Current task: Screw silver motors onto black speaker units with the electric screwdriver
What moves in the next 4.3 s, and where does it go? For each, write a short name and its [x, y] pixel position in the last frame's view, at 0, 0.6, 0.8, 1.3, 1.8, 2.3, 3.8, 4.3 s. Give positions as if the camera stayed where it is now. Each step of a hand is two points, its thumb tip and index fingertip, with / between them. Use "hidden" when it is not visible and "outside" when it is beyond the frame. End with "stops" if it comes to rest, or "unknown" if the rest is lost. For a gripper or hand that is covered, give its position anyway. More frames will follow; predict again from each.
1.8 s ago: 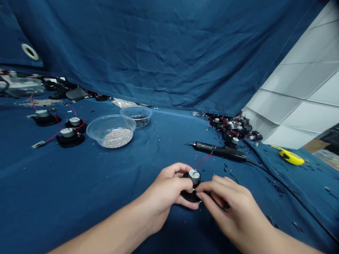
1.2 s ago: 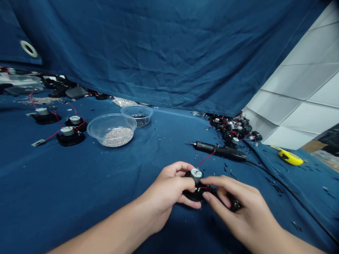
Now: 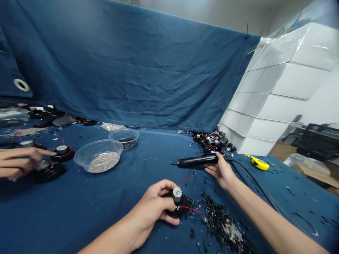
black speaker unit with silver motor and red wires: [176, 202] [177, 204] [177, 203] [177, 205] [180, 209] [178, 209] [178, 215] [177, 215]
black corded electric screwdriver: [198, 161] [238, 155] [234, 159] [236, 157] [212, 144] [199, 149] stops
left hand: [175, 209]/[179, 194] [174, 211]/[179, 195] [175, 209]/[179, 194] [174, 211]/[179, 195] [175, 215]/[182, 199] [176, 215]/[182, 198] [178, 217]/[183, 201] [177, 217]/[183, 201]
right hand: [215, 153]/[210, 158] [236, 137]/[245, 139] [227, 144]/[233, 142] [231, 156]/[225, 150] [212, 130]/[202, 139] [192, 143]/[192, 144] [189, 153]/[182, 153] [189, 152]/[183, 151]

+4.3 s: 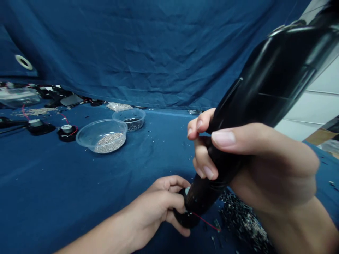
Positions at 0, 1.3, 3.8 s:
black speaker unit with silver motor and red wires: [186, 207] [183, 216] [178, 168]
left hand: [186, 211]/[194, 192] [187, 224]/[197, 200] [183, 198]/[181, 156]

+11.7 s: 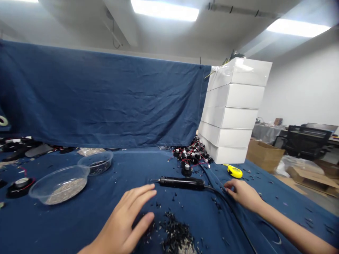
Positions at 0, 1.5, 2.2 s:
right hand: [228, 189]/[224, 187] [221, 192]/[224, 191] [187, 180]/[183, 179]

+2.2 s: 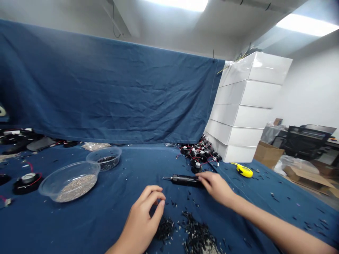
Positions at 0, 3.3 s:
right hand: [201, 178]/[196, 177] [233, 190]/[230, 189]

